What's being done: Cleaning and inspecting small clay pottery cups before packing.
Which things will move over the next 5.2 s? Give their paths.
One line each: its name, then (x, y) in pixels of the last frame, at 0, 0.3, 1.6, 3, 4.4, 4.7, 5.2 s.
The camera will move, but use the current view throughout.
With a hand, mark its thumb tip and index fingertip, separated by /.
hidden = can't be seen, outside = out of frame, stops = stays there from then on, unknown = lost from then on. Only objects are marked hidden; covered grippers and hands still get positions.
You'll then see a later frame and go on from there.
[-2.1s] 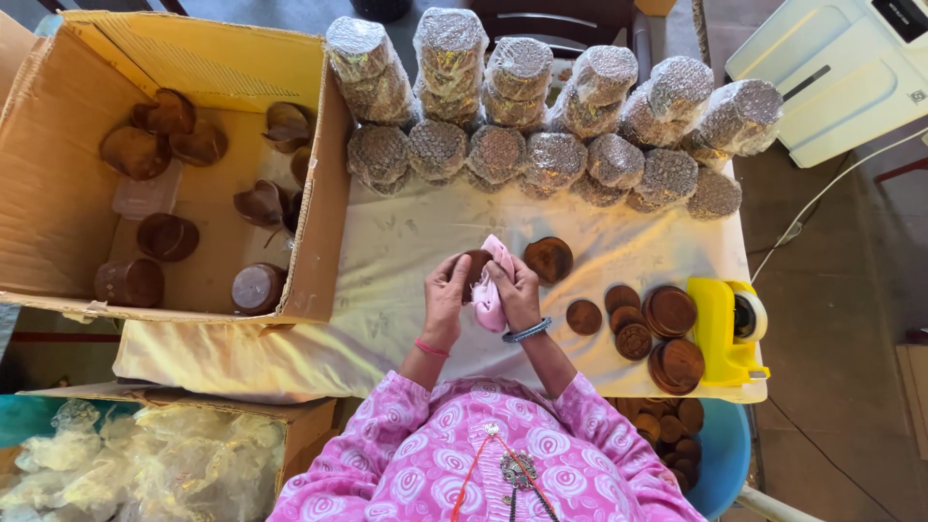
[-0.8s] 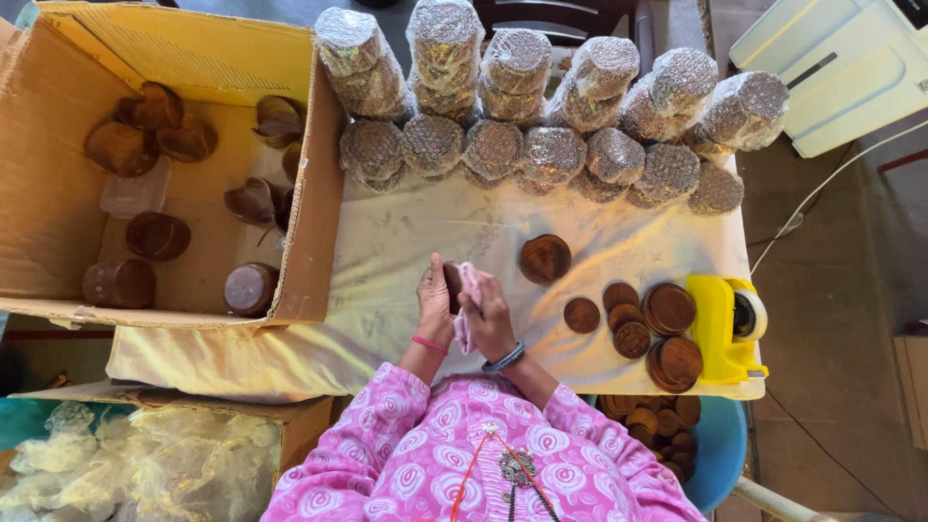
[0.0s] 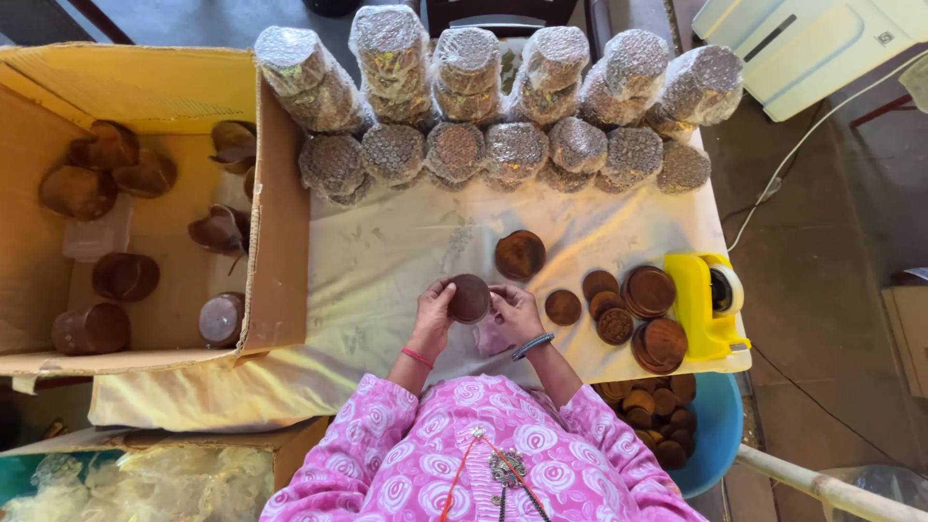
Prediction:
pink cloth: (492, 334) (494, 337) (499, 322) (490, 326) (449, 284) (447, 307) (433, 328)
wide brown clay disc: (467, 297) (477, 303) (523, 262) stops
small brown clay disc: (600, 286) (600, 286) (600, 286) (461, 307) (438, 305) (431, 297) (429, 295)
left hand: (451, 283)/(459, 276) (464, 288)/(471, 280) (470, 305)/(479, 308) (442, 281)/(474, 279) (420, 276)/(458, 268) (415, 276)/(438, 276) (405, 273)/(430, 254)
right hand: (492, 294)/(485, 290) (499, 303)/(498, 297) (594, 310)/(596, 302) (477, 307)/(486, 276) (448, 294)/(444, 273) (449, 300)/(447, 284) (432, 333)/(421, 317)

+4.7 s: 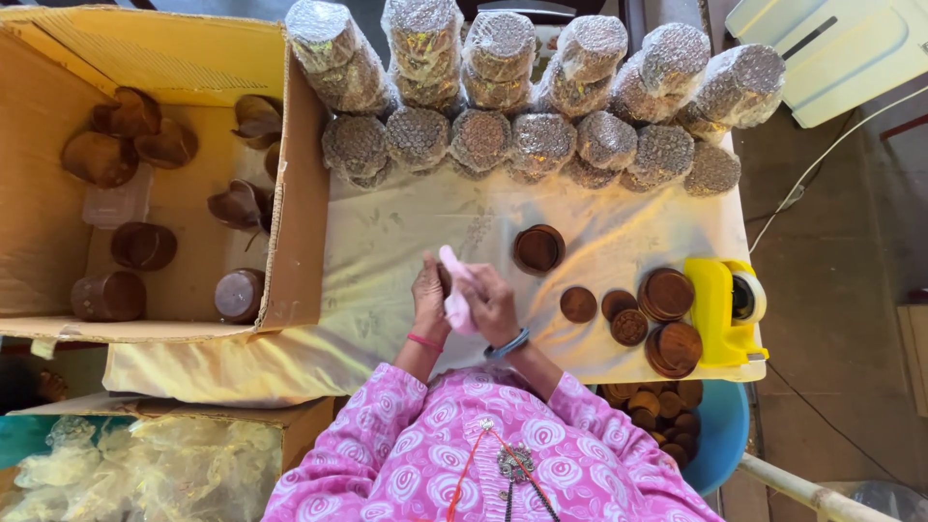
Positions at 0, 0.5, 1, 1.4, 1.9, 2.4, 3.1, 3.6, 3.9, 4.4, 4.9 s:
pink cloth: (458, 290) (444, 310) (443, 306) (468, 280) (490, 281) (467, 298) (465, 278) (448, 285) (458, 315) (497, 316) (497, 297)
small brown clay disc: (442, 280) (442, 277) (435, 273) (449, 272) (468, 269) (460, 274) (449, 281) (440, 290) (426, 282) (483, 285) (534, 246)
left hand: (427, 258)/(449, 259) (419, 254)/(444, 236) (413, 251)/(436, 228) (433, 253)/(447, 240) (449, 259)/(454, 262) (425, 251)/(454, 246) (426, 258)/(453, 259) (423, 259)/(450, 244) (414, 261)/(414, 239) (465, 276)/(461, 251) (462, 283)/(469, 276)
right hand: (463, 282)/(461, 266) (445, 315)/(434, 297) (444, 313)/(433, 295) (471, 266)/(469, 243) (490, 259)/(487, 249) (466, 306)/(465, 275) (465, 272)/(467, 254) (455, 287)/(447, 259) (461, 308)/(454, 284) (499, 290)/(501, 280) (566, 268)/(570, 259)

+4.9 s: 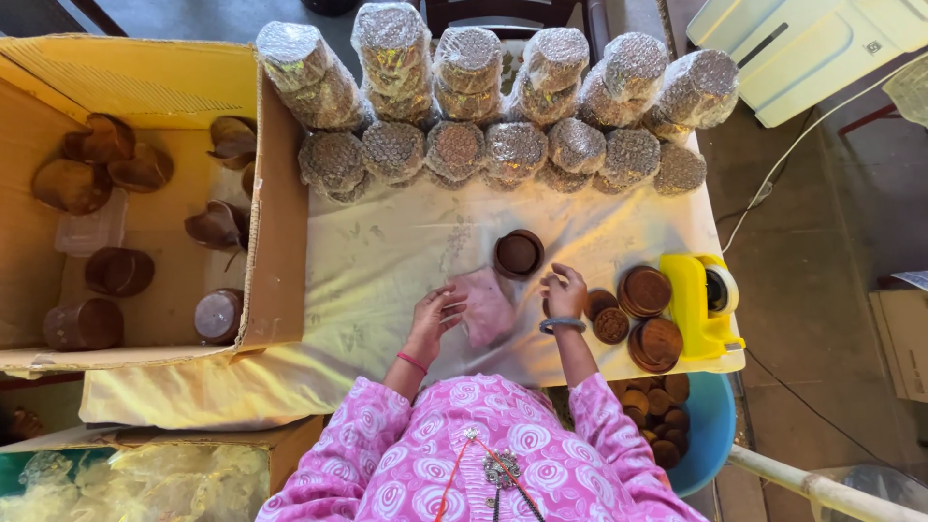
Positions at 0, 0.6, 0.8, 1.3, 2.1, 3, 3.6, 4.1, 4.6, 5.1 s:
pink cloth: (484, 306) (484, 306) (484, 306) (485, 309) (426, 293) (435, 271) (432, 275) (462, 280) (438, 263) (435, 265)
small brown clay disc: (555, 304) (565, 302) (569, 307) (440, 300) hidden (410, 291) (424, 283) (434, 278) (417, 289) (424, 293)
left hand: (447, 294)/(455, 286) (452, 295)/(462, 292) (451, 295)/(461, 292) (420, 277)/(447, 272) (409, 274)/(438, 263) (386, 270)/(423, 255) (410, 263)/(425, 259) (425, 269)/(429, 257) (400, 264)/(431, 251) (404, 268)/(433, 260)
right hand: (550, 273)/(553, 264) (547, 321)/(565, 283) (549, 320)/(569, 284) (485, 291)/(488, 274) (429, 319)/(417, 292) (435, 301)/(425, 270) (432, 306)/(421, 281) (468, 284)/(464, 259) (442, 285)/(438, 257) (437, 287)/(432, 257)

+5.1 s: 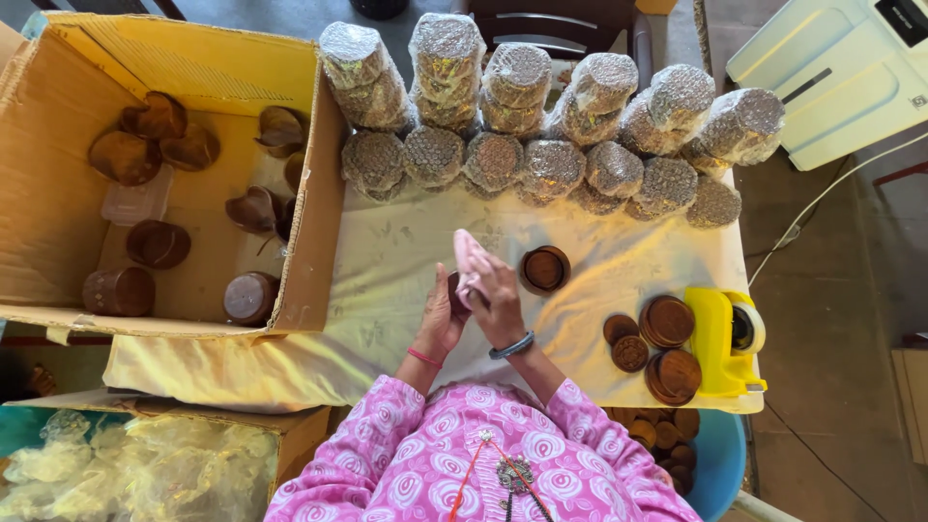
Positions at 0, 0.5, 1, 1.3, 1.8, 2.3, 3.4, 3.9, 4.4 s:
pink cloth: (470, 267) (466, 271) (452, 274) (477, 258) (481, 316) (484, 306) (605, 381) (671, 392) (692, 412)
small brown clay disc: (458, 293) (453, 295) (457, 287) (459, 283) (462, 276) (466, 281) (538, 266) (548, 274) (548, 274)
left hand: (438, 266)/(466, 262) (430, 264)/(469, 255) (438, 263)/(467, 248) (452, 269)/(470, 257) (450, 269)/(457, 256) (456, 271)/(462, 264) (529, 267)/(524, 260) (579, 318)/(580, 305) (627, 368)/(664, 338)
right hand: (471, 288)/(471, 258) (470, 292)/(470, 265) (455, 306)/(451, 271) (472, 287)/(478, 254) (496, 336)/(483, 319) (481, 298)/(481, 290) (608, 373)/(611, 363) (676, 391)/(683, 383) (695, 410)/(704, 406)

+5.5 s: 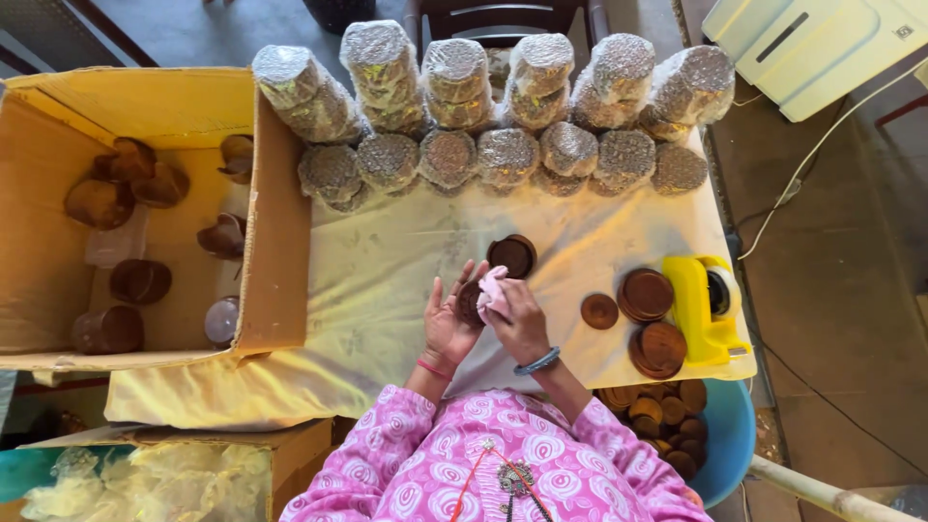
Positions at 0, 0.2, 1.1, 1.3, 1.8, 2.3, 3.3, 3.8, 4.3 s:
pink cloth: (493, 293) (449, 308) (440, 297) (446, 315) (456, 317) (457, 308) (445, 285) (465, 281) (446, 304)
small patterned brown clay disc: (473, 303) (467, 302) (447, 300) (443, 300) (439, 300) (443, 304) (445, 303) (464, 314) hidden
left hand: (439, 277)/(475, 260) (438, 280)/(470, 267) (431, 276)/(457, 264) (423, 277)/(448, 264) (419, 279)/(436, 263) (420, 275)/(429, 280) (424, 277)/(458, 273) (448, 283)/(471, 302) (425, 281)/(441, 268)
right hand: (487, 309)/(495, 283) (451, 334)/(442, 306) (442, 319)/(439, 291) (450, 337)/(441, 312) (461, 340)/(456, 313) (449, 306)/(449, 297) (442, 297)/(455, 266) (461, 274)/(462, 266) (433, 321)/(446, 293)

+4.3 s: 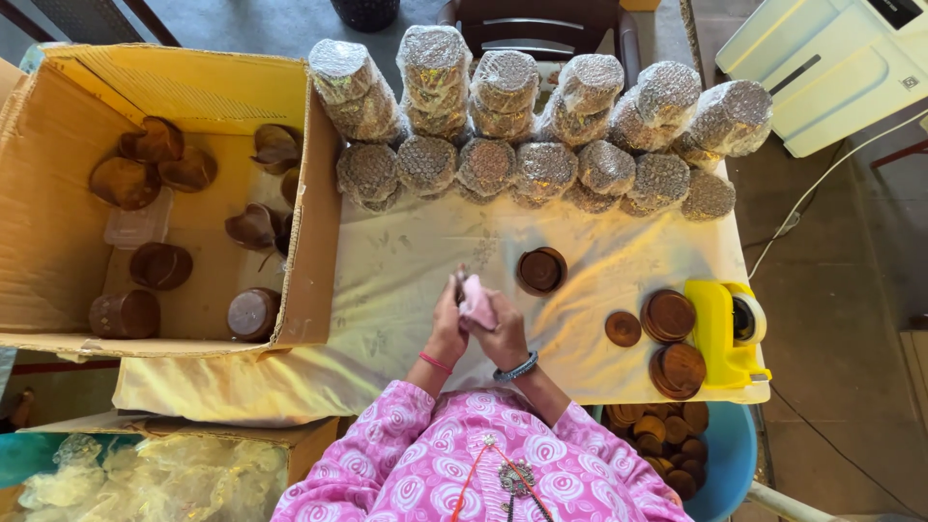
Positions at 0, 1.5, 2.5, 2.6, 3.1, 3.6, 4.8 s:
pink cloth: (476, 302) (492, 293) (548, 348) (551, 342) (496, 302) (517, 305) (610, 375)
small patterned brown clay disc: hidden (479, 330) (496, 340) (484, 318) (482, 311) (491, 302) (536, 262)
left hand: (448, 277)/(464, 266) (472, 283)/(486, 297) (498, 360)/(497, 330) (483, 320)/(487, 300) (486, 302)/(494, 300) (478, 299)/(475, 277) (519, 261)/(517, 251)
right hand: (461, 318)/(476, 291) (487, 302)/(492, 277) (549, 335)/(551, 329) (550, 330)/(554, 323) (492, 312)/(489, 282) (508, 307)/(515, 284) (605, 362)/(608, 350)

